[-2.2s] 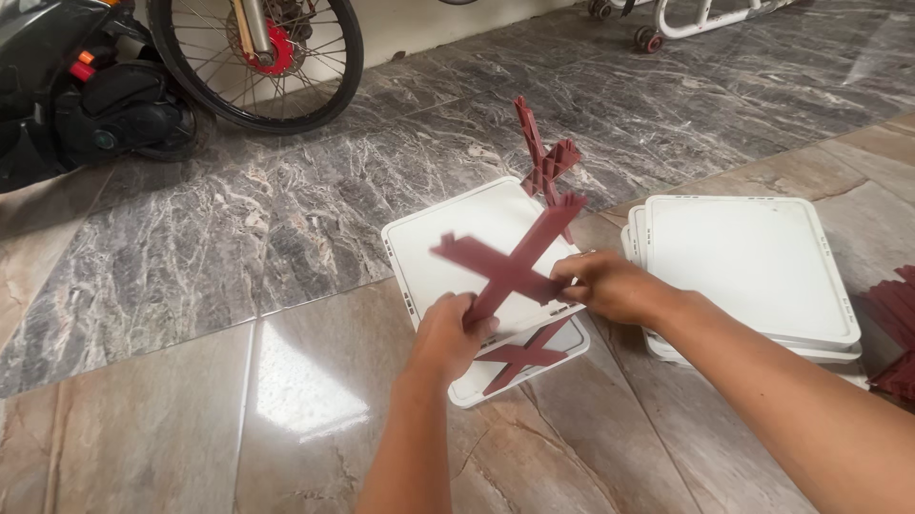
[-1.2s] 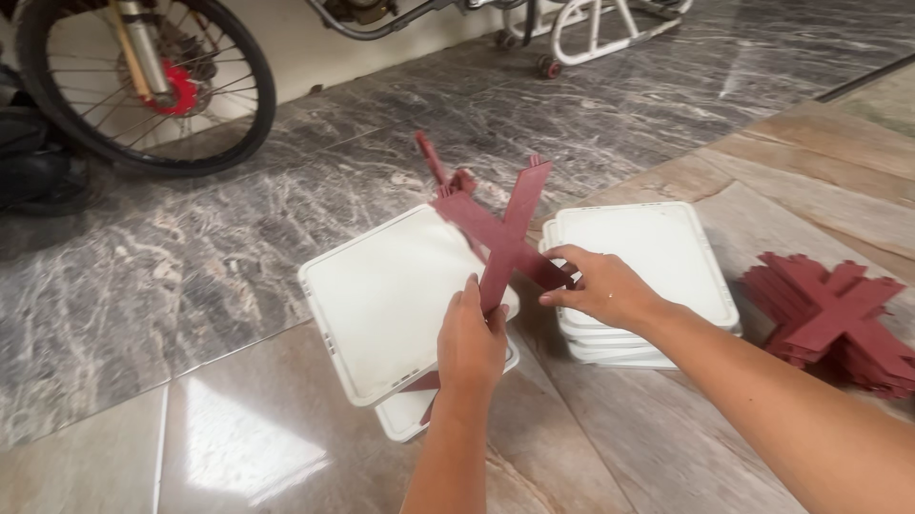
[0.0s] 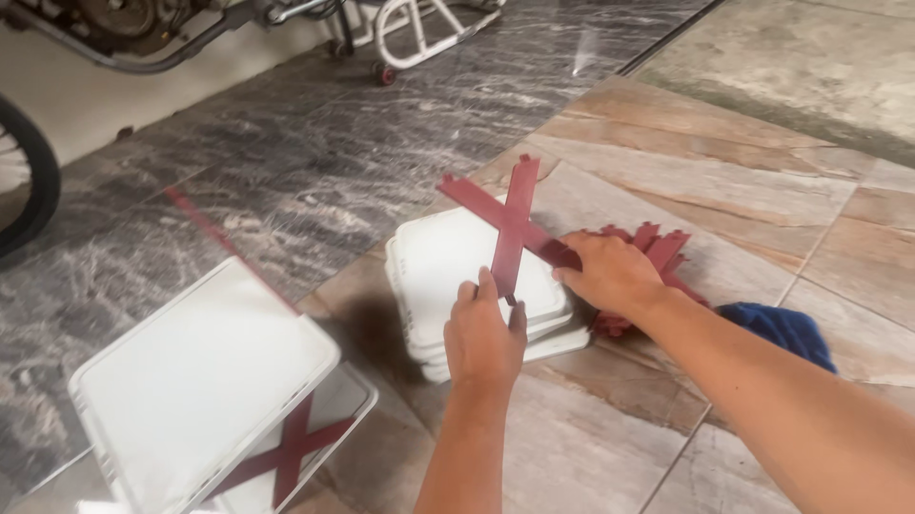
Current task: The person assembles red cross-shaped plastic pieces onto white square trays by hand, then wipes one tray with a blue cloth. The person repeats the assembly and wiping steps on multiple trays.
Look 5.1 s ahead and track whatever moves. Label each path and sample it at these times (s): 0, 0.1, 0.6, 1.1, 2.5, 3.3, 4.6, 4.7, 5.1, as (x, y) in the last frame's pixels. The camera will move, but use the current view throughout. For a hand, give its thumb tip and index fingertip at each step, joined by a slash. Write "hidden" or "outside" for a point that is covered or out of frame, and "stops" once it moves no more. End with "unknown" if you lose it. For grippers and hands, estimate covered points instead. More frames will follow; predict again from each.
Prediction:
red cross-shaped plastic piece: (513, 226) (528, 228) (628, 226) (643, 271) stops
red cross-shaped plastic piece: (232, 250) (232, 250) (232, 250) (232, 250) (232, 250) (232, 250) (266, 263) (266, 267) (277, 302)
white square tray: (200, 385) (200, 385) (200, 385) (200, 385) (200, 385) (201, 367) (194, 363) stops
white square tray: (279, 443) (279, 443) (279, 443) (279, 443) (279, 443) (264, 454) (233, 465) (230, 468) (273, 435)
red cross-shaped plastic piece: (290, 451) (290, 451) (290, 451) (290, 451) (290, 451) (259, 454) (239, 469) (239, 472) (179, 481)
red cross-shaped plastic piece: hidden hidden (325, 307) (325, 307) hidden hidden hidden hidden (308, 372)
left hand: (518, 306)/(484, 270) (537, 307)/(501, 272) (620, 293)/(595, 262) (638, 326)/(615, 314) (467, 330)/(448, 311) (316, 375)/(315, 358) (322, 378)/(291, 368) (319, 385)/(295, 360) (264, 448)/(272, 400)
right hand: (557, 276)/(563, 243) (573, 275)/(579, 238) (670, 275)/(679, 242) (681, 316)/(688, 286) (534, 286)/(526, 260) (422, 338)/(403, 306) (383, 373)/(370, 347) (381, 378)/(369, 356) (387, 369)/(378, 349)

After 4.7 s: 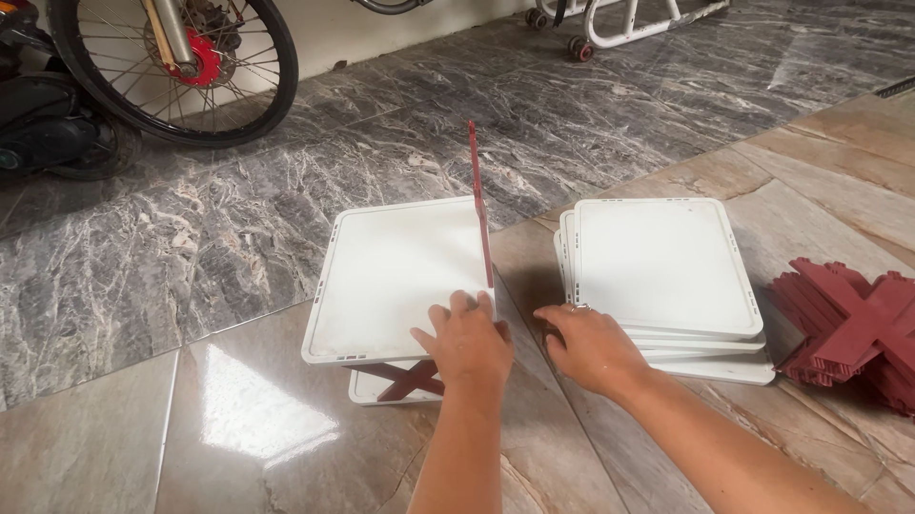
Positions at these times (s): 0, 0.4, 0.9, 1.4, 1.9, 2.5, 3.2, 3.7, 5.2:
red cross-shaped plastic piece: (480, 207) (480, 241) (465, 265) (454, 308) (454, 307) (443, 301) (451, 289) (466, 259) (627, 230)
white square tray: (403, 277) (398, 277) (393, 286) (412, 283) (410, 286) (410, 284) (411, 288) (424, 305) (424, 305)
white square tray: (407, 373) (443, 358) (443, 359) (442, 371) (440, 378) stops
red cross-shaped plastic piece: (412, 378) (362, 369) hidden hidden hidden hidden hidden hidden hidden
red cross-shaped plastic piece: hidden (492, 311) (480, 332) (470, 369) (470, 377) stops
left hand: (501, 326)/(481, 297) (441, 366)/(452, 327) (454, 347)/(438, 320) (422, 364)/(418, 351) (423, 365)/(414, 355) (422, 364)/(415, 354) (424, 347)/(408, 347) (438, 326)/(429, 323) (590, 307)/(579, 304)
right hand: (556, 338)/(543, 314) (563, 332)/(552, 311) (536, 319)/(533, 296) (529, 321)/(533, 286) (514, 319)/(506, 318) (509, 315)/(503, 315) (508, 309)/(506, 307) (528, 301)/(524, 286) (678, 303)/(677, 269)

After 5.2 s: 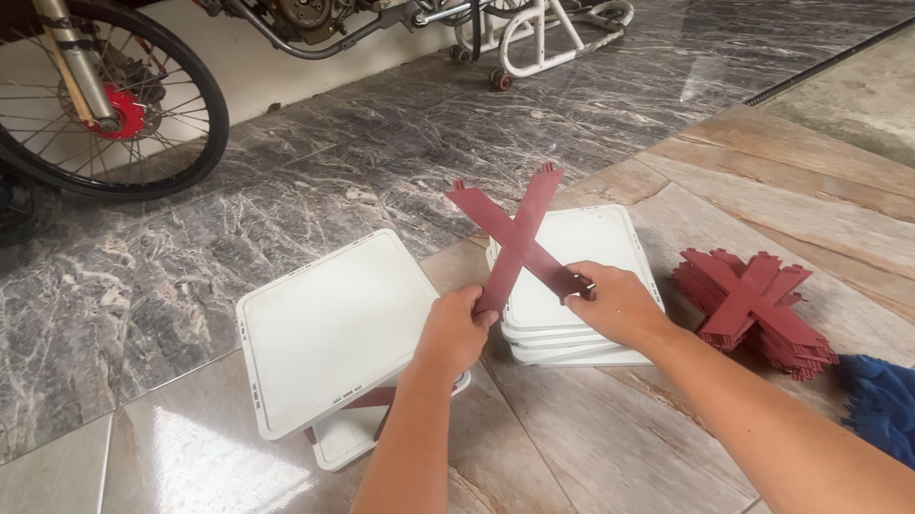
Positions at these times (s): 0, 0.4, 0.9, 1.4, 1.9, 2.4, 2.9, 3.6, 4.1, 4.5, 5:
red cross-shaped plastic piece: (516, 241) (549, 241) (592, 240) (641, 257) (662, 253) (703, 268) (731, 272) (723, 285) (738, 285) stops
left hand: (491, 315)/(483, 313) (534, 308)/(524, 303) (573, 315)/(559, 282) (610, 341)/(596, 293) (632, 343)/(628, 289) (641, 351)/(642, 294) (662, 356)/(663, 300) (633, 370)/(632, 316) (574, 365)/(571, 316) (508, 337)/(493, 302) (448, 347)/(418, 336)
right hand: (569, 302)/(569, 272) (589, 299)/(600, 265) (636, 293)/(643, 267) (687, 310)/(702, 284) (706, 302)/(723, 282) (747, 316)/(770, 311) (776, 317)/(798, 315) (733, 322)/(741, 296) (659, 306)/(656, 280) (623, 310)/(613, 282) (584, 319)/(570, 297)

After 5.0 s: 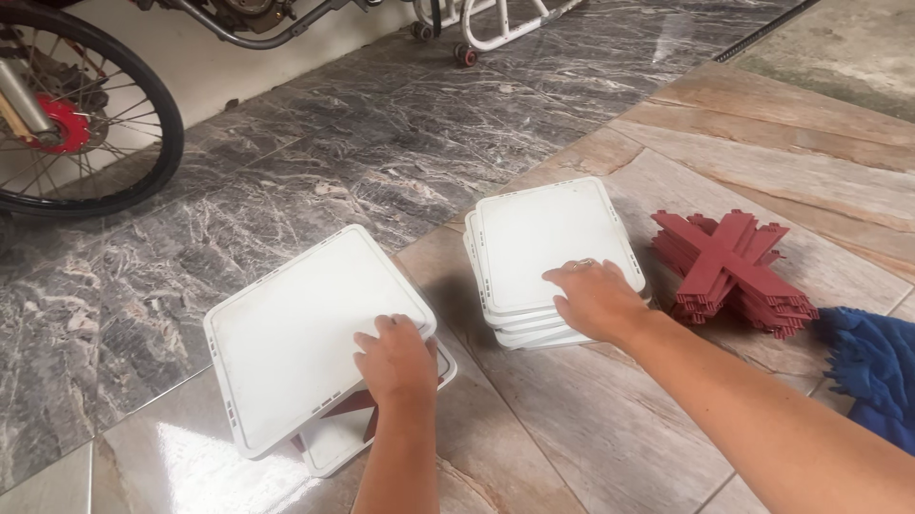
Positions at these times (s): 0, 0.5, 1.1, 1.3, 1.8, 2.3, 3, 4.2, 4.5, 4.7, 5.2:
white square tray: (317, 336) (321, 330) (308, 326) (313, 318) (308, 320) (307, 320) (315, 304) (296, 314) (284, 313) (286, 310) (275, 300)
white square tray: (350, 417) (345, 422) (333, 412) (338, 402) (315, 410) (317, 406) (302, 379) (256, 406) (249, 397) stops
red cross-shaped plastic piece: hidden hidden hidden hidden hidden hidden hidden (329, 412) (341, 404) (349, 399) (350, 398)
red cross-shaped plastic piece: (365, 403) (356, 421) (389, 399) (381, 392) (391, 393) (372, 400) (376, 371) hidden hidden hidden hidden
left hand: (427, 341)/(397, 332) (412, 368)/(406, 345) (392, 379)/(391, 343) (354, 384)/(367, 334) (360, 372)/(349, 324) (347, 393)/(328, 342) (322, 380)/(326, 327) (290, 410)/(297, 341) (299, 388)/(314, 326) (306, 374)/(314, 321) (294, 359)/(300, 314)
right hand: (562, 300)/(547, 278) (494, 325)/(483, 306) (436, 353)/(430, 333) (418, 375)/(421, 362) (391, 382)/(386, 367) (400, 385)/(400, 378) (384, 386)/(391, 368) (419, 330)/(419, 294) (393, 409)/(396, 395) (352, 402)/(344, 396) (372, 397)/(360, 397)

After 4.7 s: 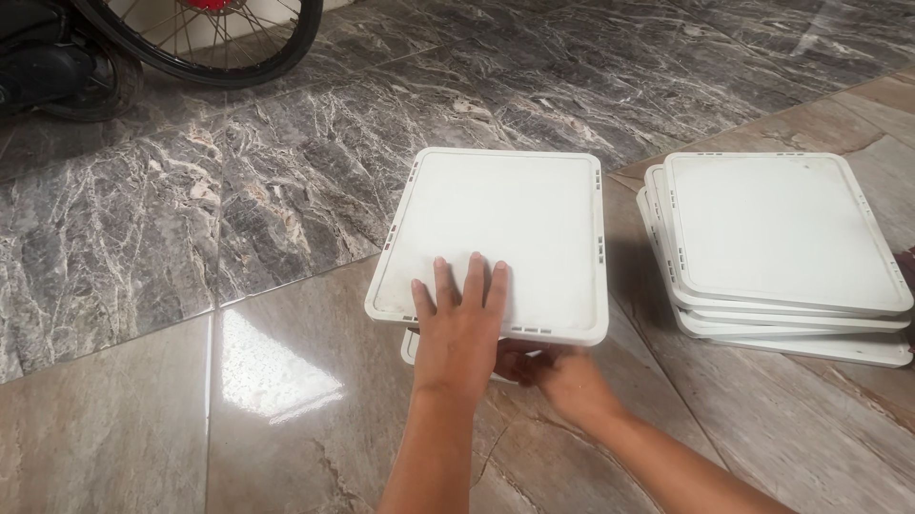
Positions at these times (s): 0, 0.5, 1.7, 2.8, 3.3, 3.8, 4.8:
white square tray: (495, 240) (496, 224) (517, 258) (494, 240) (486, 231) (498, 232) (514, 247)
white square tray: (493, 350) (493, 350) (528, 378) (497, 352) (497, 333) (510, 331) (527, 334)
red cross-shaped plastic piece: (509, 357) (509, 359) (568, 383) (620, 246) (594, 197) stops
red cross-shaped plastic piece: hidden hidden hidden hidden (460, 161) (457, 167) (457, 197)
red cross-shaped plastic piece: hidden hidden (430, 359) (475, 349) (493, 334) (495, 336) (537, 340)
left hand: (477, 319)/(498, 259) (477, 300)/(490, 248) (415, 293)/(421, 305) (442, 298)/(454, 312) (472, 293)/(486, 312) (455, 318)/(468, 250) (504, 336)/(493, 271)
right hand: (515, 362)/(502, 352) (537, 361)/(519, 357) (649, 247)/(632, 229) (559, 357)/(550, 348) (582, 312)/(563, 288) (603, 312)/(589, 289) (515, 328)/(531, 334)

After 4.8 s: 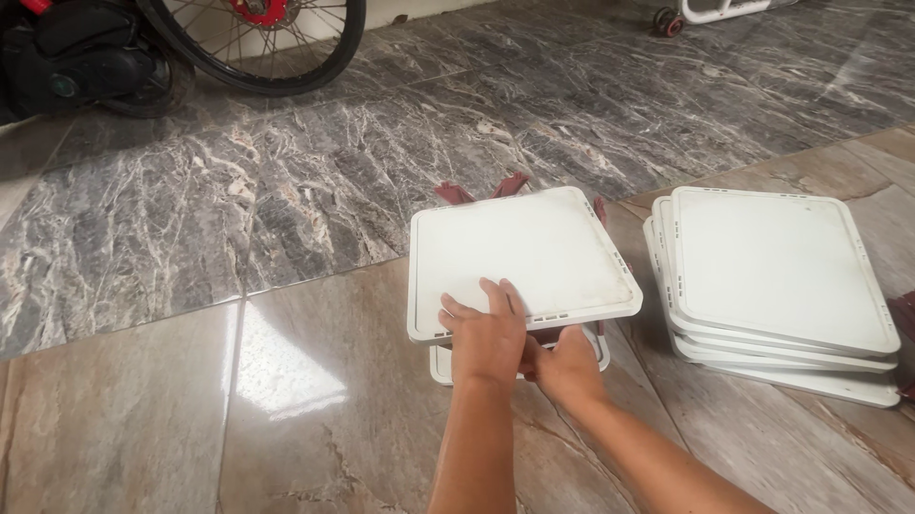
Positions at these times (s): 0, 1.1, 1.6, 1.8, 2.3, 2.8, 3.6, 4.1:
red cross-shaped plastic piece: (532, 347) (507, 360) (524, 351) (517, 354) (518, 354) (514, 358) (511, 363) (514, 356)
left hand: (503, 342)/(497, 281) (473, 332)/(476, 285) (467, 331)/(478, 280) (478, 339)/(475, 288) (473, 336)/(474, 291) (498, 352)/(460, 305) (418, 298)/(424, 319) (402, 285)/(416, 300)
right hand: (513, 334)/(527, 341) (523, 343)/(538, 350) (499, 353)/(504, 350) (502, 345)/(499, 352) (503, 348)/(500, 357) (507, 344)/(497, 352) (507, 344)/(504, 356) (518, 345)/(528, 339)

